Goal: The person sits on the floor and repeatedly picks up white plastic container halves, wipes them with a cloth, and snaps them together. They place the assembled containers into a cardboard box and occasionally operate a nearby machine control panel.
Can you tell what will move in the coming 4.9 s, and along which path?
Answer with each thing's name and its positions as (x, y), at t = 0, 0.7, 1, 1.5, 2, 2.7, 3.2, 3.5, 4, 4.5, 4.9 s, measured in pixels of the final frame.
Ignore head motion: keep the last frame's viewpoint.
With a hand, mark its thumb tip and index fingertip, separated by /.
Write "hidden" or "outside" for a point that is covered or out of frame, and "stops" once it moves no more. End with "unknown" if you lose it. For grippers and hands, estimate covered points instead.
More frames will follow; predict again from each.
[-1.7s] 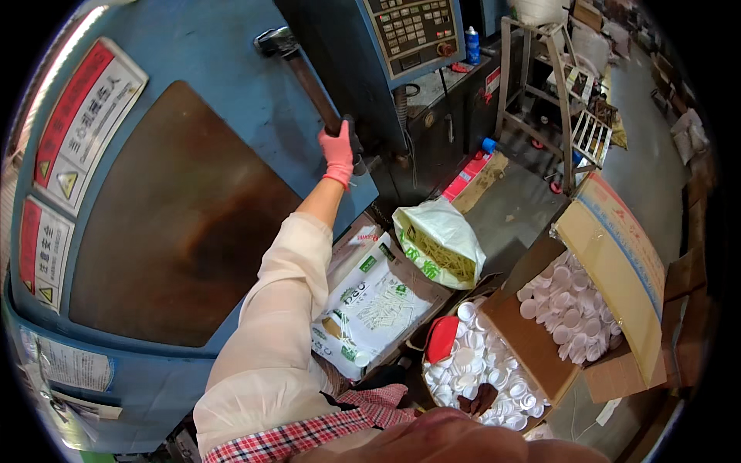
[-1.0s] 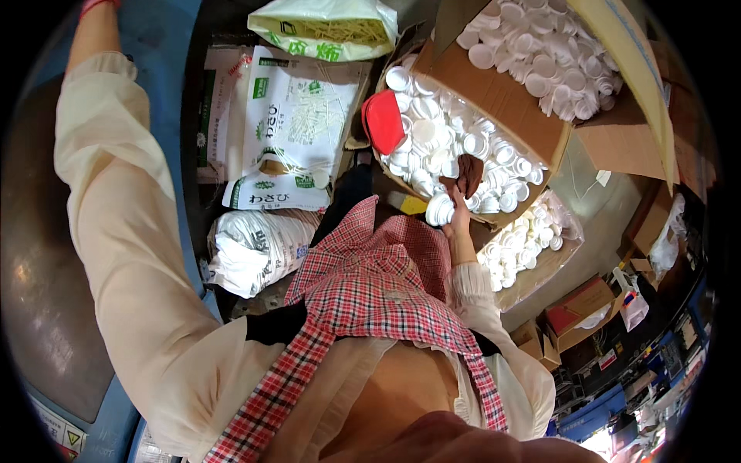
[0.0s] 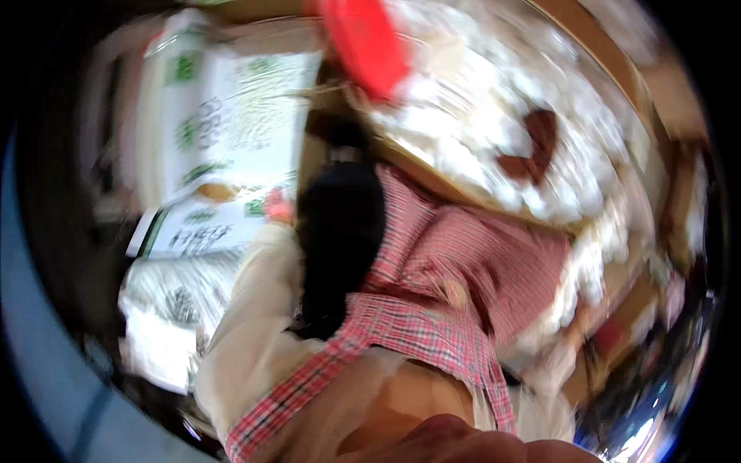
brown cloth: (534, 148) (534, 148) (535, 140) (527, 178) (551, 203) (516, 166) (534, 182) (570, 211) (499, 154) (548, 183) (568, 231)
white plastic container base: hidden (461, 73) (482, 82) (505, 99) (472, 84) (429, 103) (429, 103) (429, 103) hidden hidden hidden
white plastic container base: hidden hidden hidden hidden (504, 130) (499, 110) (540, 129) (517, 129) (439, 67) hidden hidden
white plastic container base: hidden hidden hidden hidden hidden hidden hidden hidden (436, 117) (494, 94) (484, 98)
left hand: (287, 202)/(275, 182) (450, 105)/(468, 62) (492, 63)/(489, 43) (500, 114)/(516, 81) (477, 69)/(466, 41) (482, 103)/(492, 76) (532, 132)/(549, 102) (516, 101)/(517, 93) (425, 31)/(421, 30) (505, 125)/(530, 84) (495, 111)/(515, 84)
right hand: (604, 291)/(598, 279) (561, 164)/(567, 155) (548, 129)/(558, 124) (516, 157)/(525, 134) (560, 175)/(565, 159) (506, 130)/(508, 107) (506, 161)/(519, 136) (534, 157)/(547, 142) (490, 116)/(488, 85) (526, 125)/(546, 87) (531, 158)/(532, 146)

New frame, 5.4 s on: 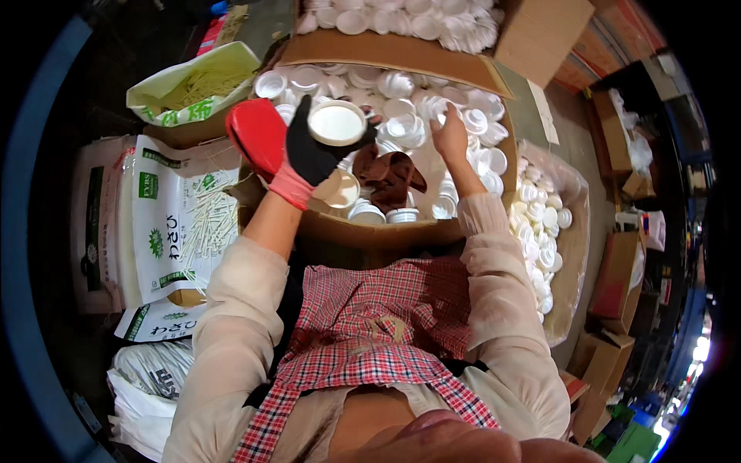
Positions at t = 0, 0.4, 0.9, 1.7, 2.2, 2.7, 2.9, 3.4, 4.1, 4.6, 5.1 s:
white plastic container base: (337, 124) (347, 125) (352, 135) (373, 153) (372, 149) (385, 153) (401, 145) (395, 151) (515, 269) hidden hidden
white stepped plastic lid: (437, 111) (417, 123) (420, 149) (386, 156) (380, 152) (394, 157) (409, 148) (402, 155) (517, 270) hidden hidden
white plastic container base: hidden hidden hidden hidden hidden hidden hidden hidden (309, 175) (314, 142) (315, 130)
left hand: (302, 95)/(351, 95) (306, 97)/(358, 93) (315, 105)/(368, 100) (397, 176)/(394, 127) (394, 161)/(397, 128) (392, 164)/(398, 128) (393, 157)/(390, 146) (382, 165)/(376, 139) (305, 175)/(317, 143) (310, 139)/(325, 123) (336, 152)/(328, 115)
right hand: (434, 121)/(445, 105) (446, 130)/(441, 111) (434, 179)/(436, 125) (389, 186)/(393, 142) (388, 185)/(387, 140) (398, 183)/(409, 137) (411, 170)/(423, 135) (427, 148)/(424, 124) (522, 263)/(530, 267) (425, 180)/(430, 166) (348, 188)/(350, 181)

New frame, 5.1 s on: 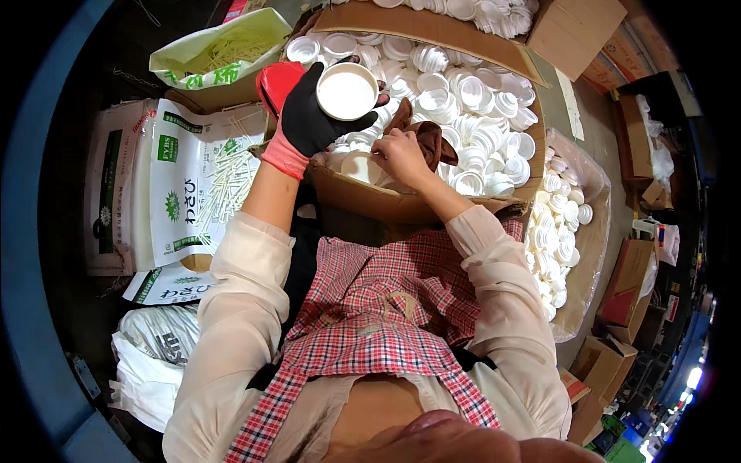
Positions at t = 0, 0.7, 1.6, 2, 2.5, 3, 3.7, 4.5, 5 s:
white plastic container base: (347, 91) (363, 90) (395, 118) (395, 119) (410, 118) (464, 148) hidden hidden hidden
white stepped plastic lid: hidden (434, 101) (412, 120) (410, 119) (419, 121) (467, 150) hidden hidden hidden
white plastic container base: (361, 168) (375, 155) (375, 155) (375, 155) (375, 155) (375, 155) (379, 151) (388, 119) (397, 123)
white stepped plastic lid: hidden hidden hidden hidden hidden hidden hidden (481, 174) (449, 135)
left hand: (368, 115)/(361, 77) (334, 66)/(381, 67) (421, 144)/(416, 92) (415, 142)/(415, 91) (423, 133)/(424, 89) (385, 129)/(385, 103) (369, 155)/(364, 128) (357, 80)/(405, 83) (369, 87)/(417, 93)
right hand: (375, 157)/(378, 149) (442, 103)/(452, 102) (420, 153)/(418, 107) (420, 154)/(415, 108) (479, 94)/(436, 89) (468, 168)/(477, 135) (558, 253)/(570, 258) (477, 183)/(481, 181) (468, 149)/(470, 116)

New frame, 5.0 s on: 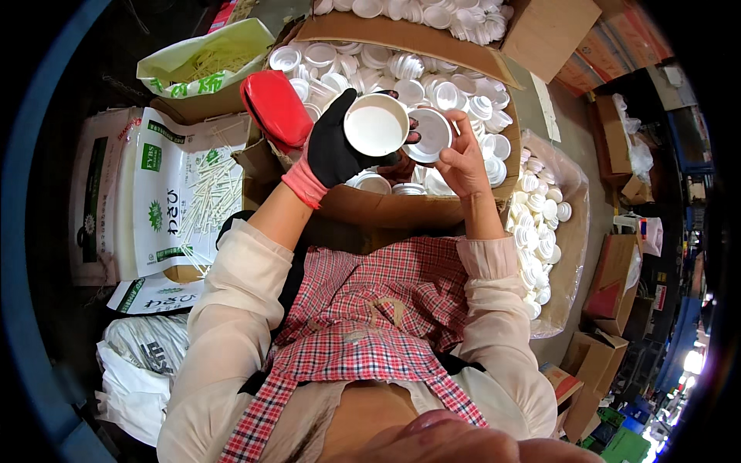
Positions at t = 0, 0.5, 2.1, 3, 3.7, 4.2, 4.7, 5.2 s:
white plastic container base: (376, 125) (384, 120) (394, 134) (433, 138) (418, 138) (523, 262) hidden hidden
white stepped plastic lid: (426, 135) (425, 132) (406, 136) (440, 137) (421, 137) (524, 262) hidden hidden
white plastic container base: hidden hidden hidden hidden hidden (334, 104) (345, 97) (376, 109)
white stepped plastic lid: hidden hidden hidden hidden hidden hidden (446, 132) (425, 115)
left hand: (350, 91)/(395, 97) (375, 104)/(396, 99) (411, 149)/(410, 112) (418, 153)/(407, 128) (410, 144)/(402, 120) (332, 112)/(322, 93) (355, 102)/(342, 79) (342, 72)/(399, 78)
right hand: (445, 148)/(446, 118) (439, 139)/(427, 116) (403, 166)/(412, 120) (471, 117)/(451, 133) (439, 138)/(431, 136) (535, 246)/(539, 244) (435, 143)/(437, 135) (440, 120)/(448, 119)

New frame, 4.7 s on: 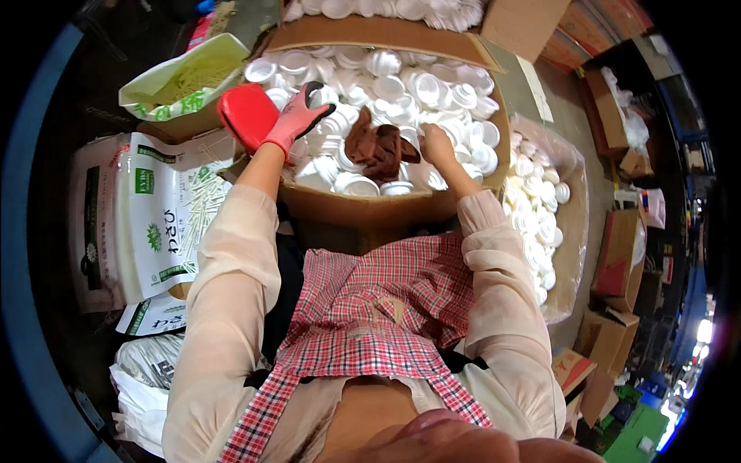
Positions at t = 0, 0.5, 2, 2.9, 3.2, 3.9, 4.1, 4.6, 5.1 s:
white plastic container base: (323, 101) (346, 114) (374, 136) (406, 144) (402, 139) (392, 124) (402, 121) (394, 130) (386, 142)
white stepped plastic lid: (431, 125) (401, 112) (389, 135) (414, 137) (409, 132) (396, 124) (409, 123) (404, 133) (396, 145)
left hand: (333, 105)/(318, 83) (308, 80)/(367, 78) (404, 165)/(395, 107) (398, 160)/(395, 125) (394, 154)/(385, 122) (379, 121)/(377, 110) (388, 126)/(399, 108) (391, 128)/(402, 107) (399, 158)/(402, 114)
right hand: (421, 137)/(421, 128) (418, 115)/(426, 113) (393, 164)/(392, 122) (443, 111)/(424, 127) (429, 102)/(415, 124) (411, 110)/(410, 108) (429, 121)/(427, 103) (392, 160)/(414, 112) (382, 161)/(410, 120)

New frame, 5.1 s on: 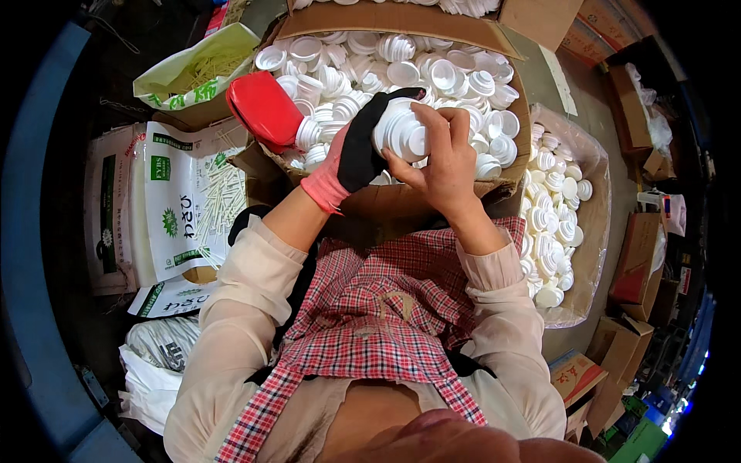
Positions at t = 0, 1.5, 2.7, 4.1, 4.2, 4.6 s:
left hand: (411, 147)/(413, 100) (281, 233)/(283, 209) (333, 253)/(334, 234) (559, 301)/(544, 307) (576, 286)/(562, 296) (634, 212)/(629, 214)
right hand: (392, 149)/(420, 107) (358, 20)/(364, 10) (487, 379)/(483, 381) (605, 371)/(603, 372) (615, 357)/(613, 359) (660, 240)/(659, 244)

